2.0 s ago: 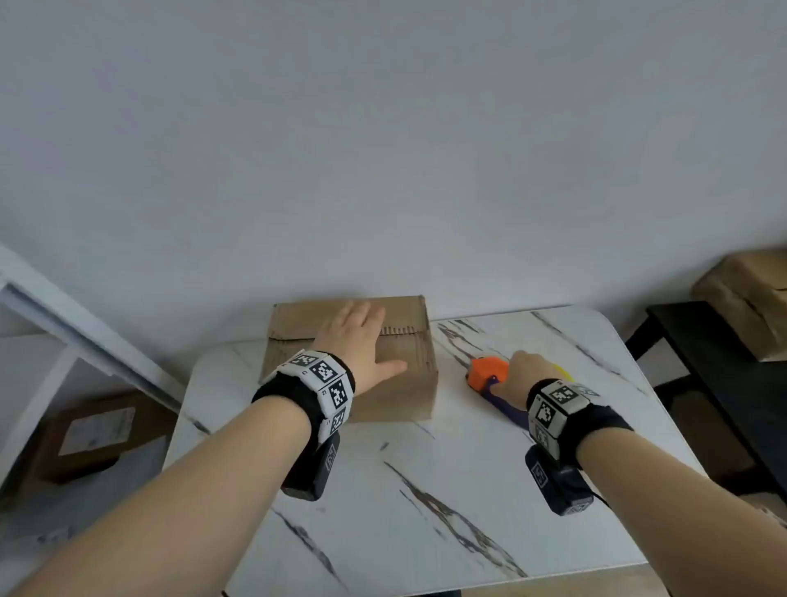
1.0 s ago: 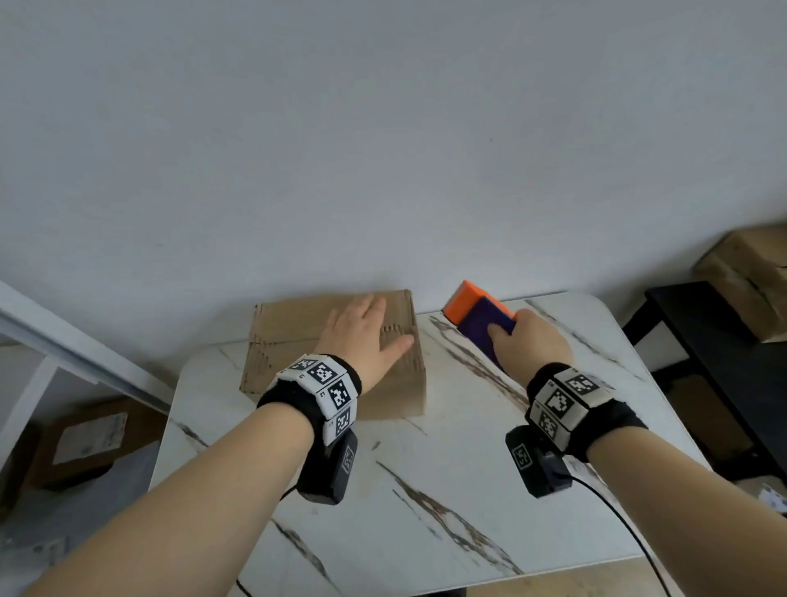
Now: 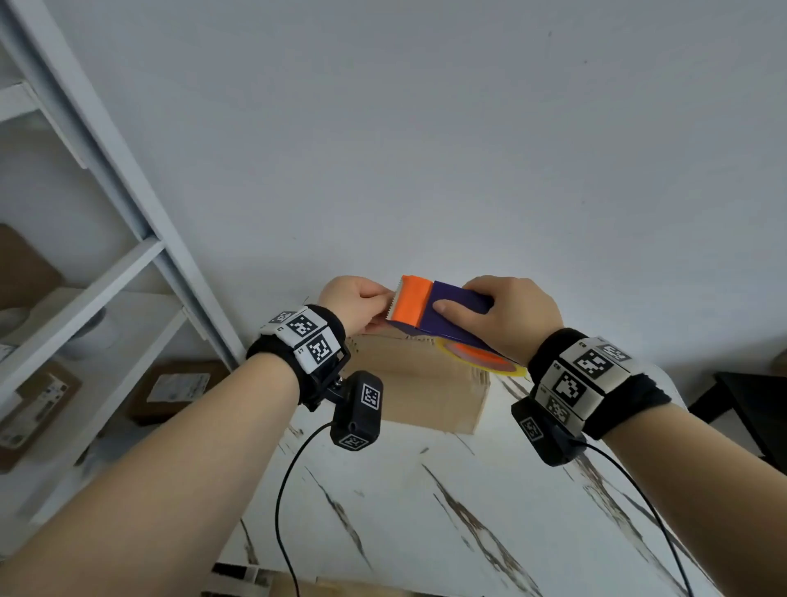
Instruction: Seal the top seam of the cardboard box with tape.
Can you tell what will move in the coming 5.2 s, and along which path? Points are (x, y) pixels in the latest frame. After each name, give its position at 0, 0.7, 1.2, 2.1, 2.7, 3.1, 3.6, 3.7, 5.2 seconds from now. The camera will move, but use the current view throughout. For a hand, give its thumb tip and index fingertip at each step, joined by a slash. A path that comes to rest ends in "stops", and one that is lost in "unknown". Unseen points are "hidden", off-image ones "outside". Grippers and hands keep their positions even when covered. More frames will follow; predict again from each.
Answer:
brown cardboard box: (418, 382) (418, 382) (418, 382) (418, 382) (418, 382) (424, 372) (425, 371) stops
orange and purple tape dispenser: (453, 320) (443, 314) (429, 317) (420, 325) (423, 325) (429, 327) (435, 330) (439, 329) (496, 324)
left hand: (393, 292)/(401, 297) (334, 304)/(332, 310) (341, 316)/(333, 327) (342, 330)/(341, 352) (345, 330)/(351, 343) (375, 396)/(369, 314) (384, 389)/(370, 314) (384, 389)/(370, 314) (406, 358)/(374, 306)
right hand: (440, 297)/(455, 307) (425, 295)/(449, 301) (405, 297)/(439, 302) (399, 306)/(431, 308) (402, 307)/(434, 309) (407, 308)/(438, 310) (412, 308)/(444, 309) (417, 299)/(449, 302) (502, 291)/(537, 310)

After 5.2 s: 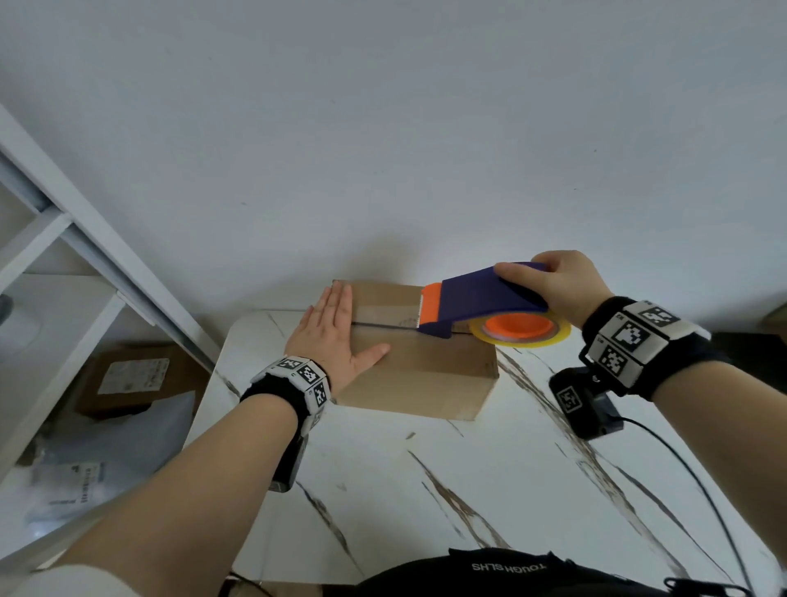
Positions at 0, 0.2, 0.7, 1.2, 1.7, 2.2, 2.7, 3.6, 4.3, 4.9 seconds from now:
left hand: (387, 345)/(347, 284) (385, 343)/(336, 287) (362, 345)/(333, 336) (380, 348)/(369, 330) (413, 352)/(378, 336) (414, 357)/(371, 331) (416, 374)/(368, 328) (319, 318)/(304, 314) (300, 303)/(299, 295) (309, 317)/(308, 321)
right hand: (498, 264)/(541, 287) (498, 263)/(532, 287) (500, 261)/(535, 287) (501, 262)/(536, 288) (503, 260)/(533, 287) (506, 261)/(542, 288) (506, 262)/(539, 290) (498, 262)/(522, 284) (495, 266)/(535, 289) (493, 269)/(536, 290)

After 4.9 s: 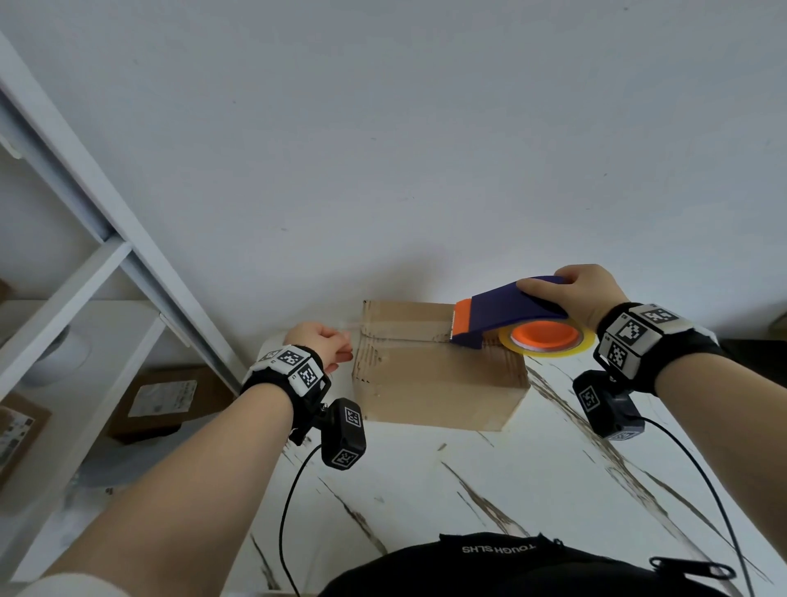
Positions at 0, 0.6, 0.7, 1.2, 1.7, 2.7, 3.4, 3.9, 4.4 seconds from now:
orange and purple tape dispenser: (521, 315) (518, 314) (517, 315) (520, 315) (526, 319) (571, 325) (568, 326) (571, 329) (573, 337)
left hand: (346, 332)/(345, 336) (352, 341)/(338, 329) (354, 327)/(352, 316) (416, 376)/(375, 315) (431, 383)/(396, 312) (430, 382)/(399, 312) (469, 387)/(457, 334) (500, 383)/(480, 329) (524, 381)/(491, 330)
right hand: (519, 282)/(562, 299) (514, 281)/(557, 297) (513, 281)/(557, 296) (519, 282)/(550, 301) (533, 278)/(544, 295) (562, 295)/(602, 309) (559, 291)/(596, 308) (564, 294)/(599, 311) (572, 298)/(618, 319)

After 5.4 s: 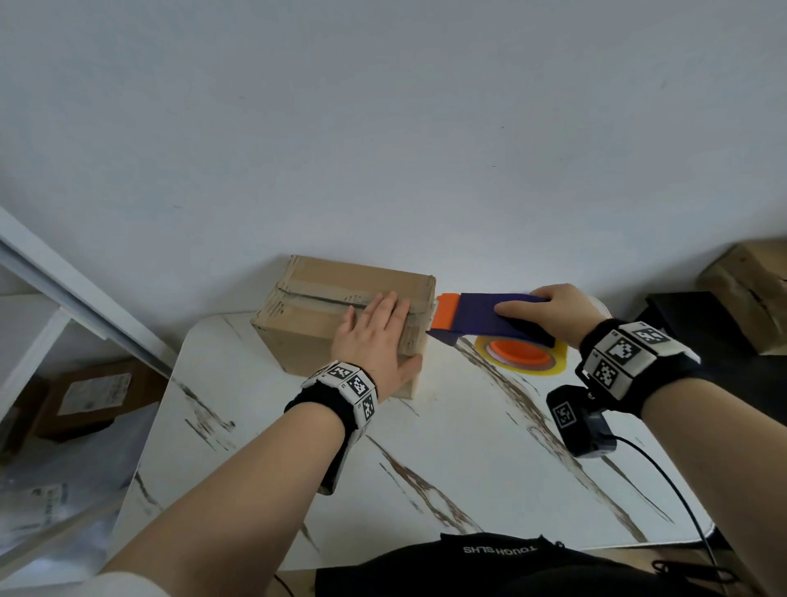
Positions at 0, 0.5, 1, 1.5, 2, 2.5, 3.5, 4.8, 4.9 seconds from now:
brown cardboard box: (347, 322) (345, 320) (327, 320) (322, 318) (321, 318) (321, 316) stops
orange and purple tape dispenser: (499, 327) (489, 328) (458, 337) (451, 352) (449, 353) (446, 354) (443, 359) (442, 352) (442, 351)
left hand: (420, 350)/(403, 293) (425, 340)/(411, 291) (316, 315)/(278, 294) (306, 321)/(304, 297) (330, 343)/(320, 298) (373, 350)/(339, 315) (393, 323)/(366, 293) (385, 323)/(370, 298) (385, 322)/(369, 296)
right hand: (499, 303)/(516, 318) (486, 300)/(504, 315) (466, 322)/(483, 335) (462, 347)/(472, 350) (455, 339)/(469, 352) (451, 333)/(461, 348) (441, 326)/(466, 356) (434, 315)/(463, 340) (434, 313)/(463, 336)

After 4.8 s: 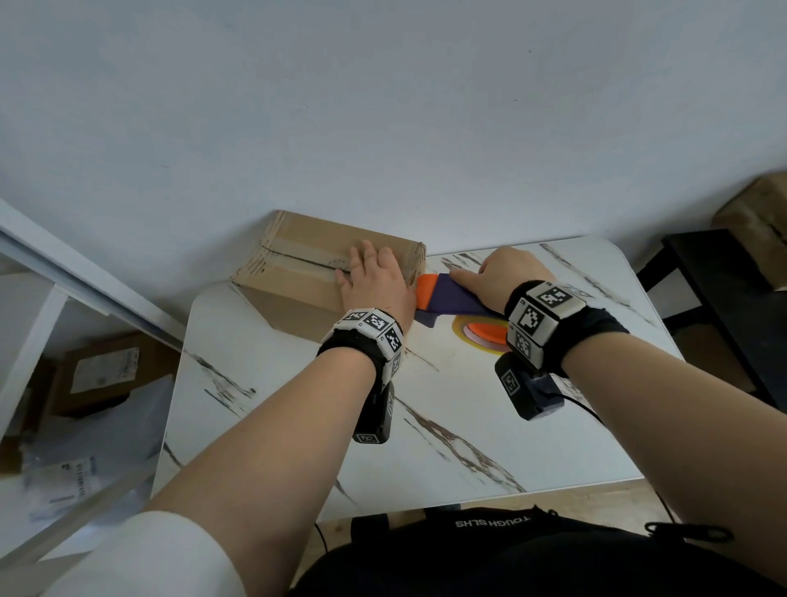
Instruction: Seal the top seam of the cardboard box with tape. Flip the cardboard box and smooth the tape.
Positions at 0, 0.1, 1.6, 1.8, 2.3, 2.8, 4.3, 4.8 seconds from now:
brown cardboard box: (330, 278) (329, 278) (309, 306) (307, 306) (307, 304) (312, 298) (290, 309) (322, 307)
orange and purple tape dispenser: (467, 308) (467, 306) (463, 330) stops
left hand: (404, 281)/(385, 256) (403, 280)/(384, 254) (332, 365)/(306, 292) (327, 371)/(292, 290) (296, 312)/(299, 277) (292, 259)/(293, 232) (293, 329)/(258, 287) (298, 319)/(287, 283)
right hand: (456, 271)/(488, 294) (456, 268)/(488, 290) (313, 369)/(312, 302) (315, 369)/(308, 304) (301, 374)/(293, 296) (305, 374)/(293, 294) (303, 341)/(330, 319) (401, 314)/(404, 305)

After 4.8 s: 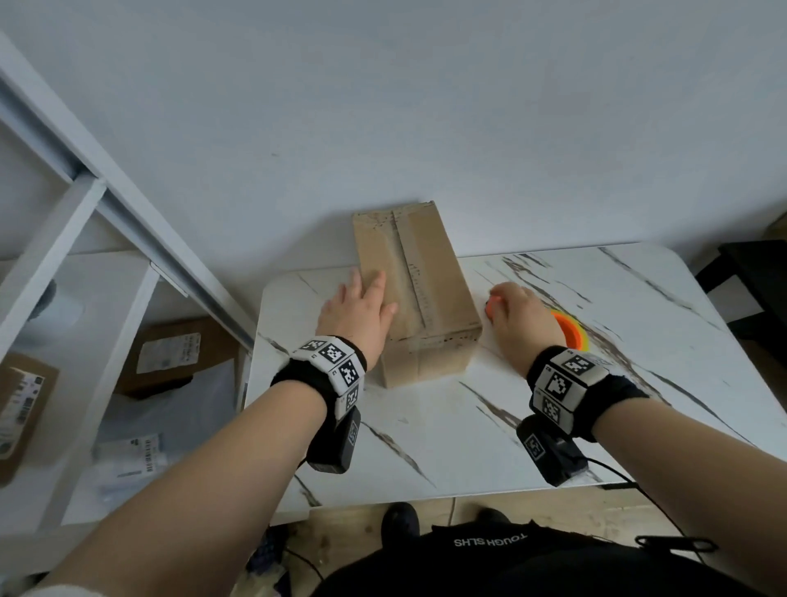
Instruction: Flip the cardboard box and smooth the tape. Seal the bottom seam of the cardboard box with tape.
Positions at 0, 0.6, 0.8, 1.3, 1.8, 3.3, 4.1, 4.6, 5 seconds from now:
orange and purple tape dispenser: (541, 325) (531, 315) (526, 289) (507, 261) (478, 285) (513, 303) (510, 305) (519, 302) (553, 309)
left hand: (395, 300)/(380, 268) (448, 335)/(428, 279) (463, 300)/(429, 259) (436, 256)/(452, 258) (397, 289)/(405, 291) (362, 328)/(370, 324) (442, 350)/(439, 315) (437, 359)/(438, 308) (468, 341)/(439, 319)
right hand: (493, 299)/(491, 293) (533, 328)/(543, 335) (560, 271)/(559, 288) (538, 215)/(573, 254) (481, 259)/(524, 277) (504, 275)/(558, 285) (508, 272)/(561, 288) (524, 277)/(578, 288) (556, 288)/(596, 298)

